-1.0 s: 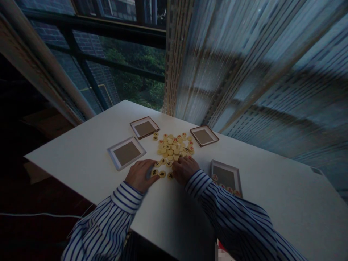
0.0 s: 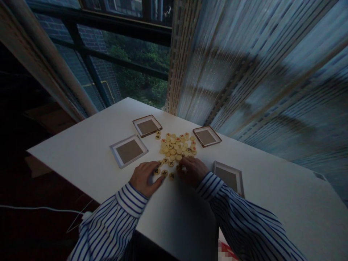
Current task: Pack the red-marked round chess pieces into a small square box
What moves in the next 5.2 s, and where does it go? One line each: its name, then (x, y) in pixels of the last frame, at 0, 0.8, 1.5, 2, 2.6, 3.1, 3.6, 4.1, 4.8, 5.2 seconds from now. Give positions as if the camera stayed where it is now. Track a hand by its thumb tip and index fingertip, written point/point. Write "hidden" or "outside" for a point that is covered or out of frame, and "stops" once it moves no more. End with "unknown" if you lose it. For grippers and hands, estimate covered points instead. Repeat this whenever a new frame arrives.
round wooden chess piece: hidden hidden hidden hidden (180, 158) (187, 155) (201, 165) (201, 164) hidden hidden
left hand: (162, 177)/(160, 164) (162, 178)/(161, 164) (174, 183)/(177, 171) (171, 172)/(173, 162) (166, 167)/(168, 161) (166, 167)/(168, 161) (178, 173)/(178, 166) (183, 175)/(182, 170) stops
right hand: (180, 170)/(179, 168) (179, 171)/(178, 169) (194, 175)/(191, 169) (180, 164)/(181, 160) (180, 162)/(178, 157) (189, 157)/(185, 154) (200, 165)/(202, 165) (202, 164)/(202, 165) (195, 157)/(195, 157) (198, 157)/(199, 158)

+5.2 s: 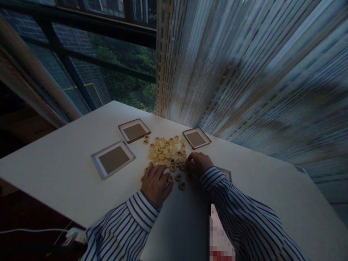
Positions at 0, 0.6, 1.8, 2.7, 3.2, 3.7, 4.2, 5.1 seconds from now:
left hand: (171, 180)/(170, 176) (170, 180)/(170, 175) (154, 172)/(156, 166) (152, 172)/(155, 166) (152, 172)/(155, 166) (153, 172)/(155, 167) (165, 160)/(165, 154) (169, 158)/(171, 154)
right hand: (188, 161)/(188, 161) (176, 165)/(176, 162) (167, 173)/(166, 169) (172, 160)/(165, 158) (167, 172)/(167, 170) (169, 168)/(169, 168) (188, 160)/(186, 158) (188, 162)/(185, 161)

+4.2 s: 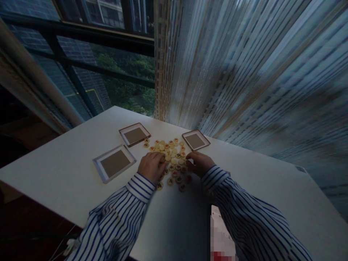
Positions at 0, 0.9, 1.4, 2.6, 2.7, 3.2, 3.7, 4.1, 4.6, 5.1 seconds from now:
round wooden chess piece: hidden (170, 158) (179, 154) (193, 158) (193, 158) hidden hidden hidden hidden hidden
round wooden chess piece: hidden hidden hidden hidden hidden (185, 154) (192, 153) (188, 153) hidden hidden
left hand: (165, 162)/(165, 157) (169, 160)/(171, 156) (179, 155)/(177, 150) (175, 157)/(174, 154) (176, 156)/(173, 154) (187, 152)/(185, 155) (174, 146)/(174, 147) (157, 145)/(158, 144) (153, 144)/(154, 143) (151, 143)/(152, 143)
right hand: (187, 162)/(186, 160) (188, 164)/(185, 163) (181, 162)/(181, 154) (194, 159)/(194, 158) (195, 159)/(194, 159) (184, 160)/(183, 152) (191, 157)/(190, 153) (188, 154)/(189, 153) (183, 154)/(182, 150) (181, 151)/(178, 149)

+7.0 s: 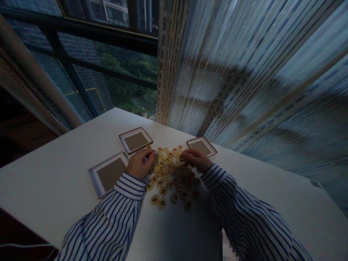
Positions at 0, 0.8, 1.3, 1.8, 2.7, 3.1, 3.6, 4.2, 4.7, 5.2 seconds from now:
round wooden chess piece: (183, 158) (197, 172) hidden hidden hidden hidden hidden hidden hidden hidden
round wooden chess piece: hidden hidden hidden (164, 167) (148, 153) (146, 161) (146, 174) hidden hidden hidden
left hand: (154, 153)/(155, 152) (156, 155)/(156, 155) (156, 156)/(157, 155) (165, 174)/(165, 164) (147, 150)/(152, 147) (148, 165)/(145, 159) (145, 177)/(144, 177) (146, 179)/(145, 178) (146, 181)/(145, 178) (152, 175)/(150, 166)
right hand: (180, 152)/(181, 156) (197, 171)/(195, 172) (198, 172)/(195, 172) (188, 171)/(184, 168) (185, 171)/(181, 169) (183, 171)/(180, 170) (182, 171)/(178, 168) (159, 173)/(158, 172) (157, 173)/(156, 172) (153, 172)/(155, 165)

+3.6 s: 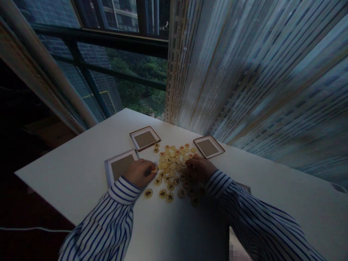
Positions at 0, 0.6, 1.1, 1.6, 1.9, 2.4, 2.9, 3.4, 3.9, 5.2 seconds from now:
round wooden chess piece: hidden hidden (163, 166) (160, 163) (159, 164) (155, 160) (156, 170) (156, 171) (156, 171) hidden
left hand: (153, 172)/(153, 172) (155, 174)/(153, 173) (155, 176)/(154, 173) (160, 169)/(158, 162) (159, 168)/(159, 161) (154, 163)/(155, 158) (155, 165)/(156, 162) (154, 165)/(156, 162) (142, 157)/(147, 151) (150, 193)/(152, 186)
right hand: (188, 167)/(185, 165) (167, 169)/(165, 168) (165, 168)/(163, 167) (161, 167)/(163, 161) (159, 164)/(162, 163) (180, 156)/(178, 156) (183, 164)/(181, 161) (167, 162)/(169, 160) (156, 158)/(156, 157) (214, 186)/(208, 179)

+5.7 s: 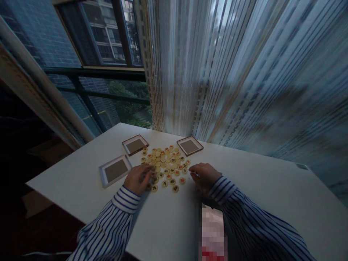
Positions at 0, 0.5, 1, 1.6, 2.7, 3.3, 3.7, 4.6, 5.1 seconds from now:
left hand: (149, 172)/(151, 167) (156, 159)/(158, 157) (150, 162)/(152, 157) (146, 160)/(148, 156) stops
right hand: (193, 174)/(189, 172) (186, 166)/(183, 167) (167, 162)/(168, 160) (164, 161)/(164, 160) (165, 162)/(166, 162) (158, 157)/(156, 154) (157, 148)/(154, 145) (162, 147)/(163, 148) (168, 155)/(166, 153)

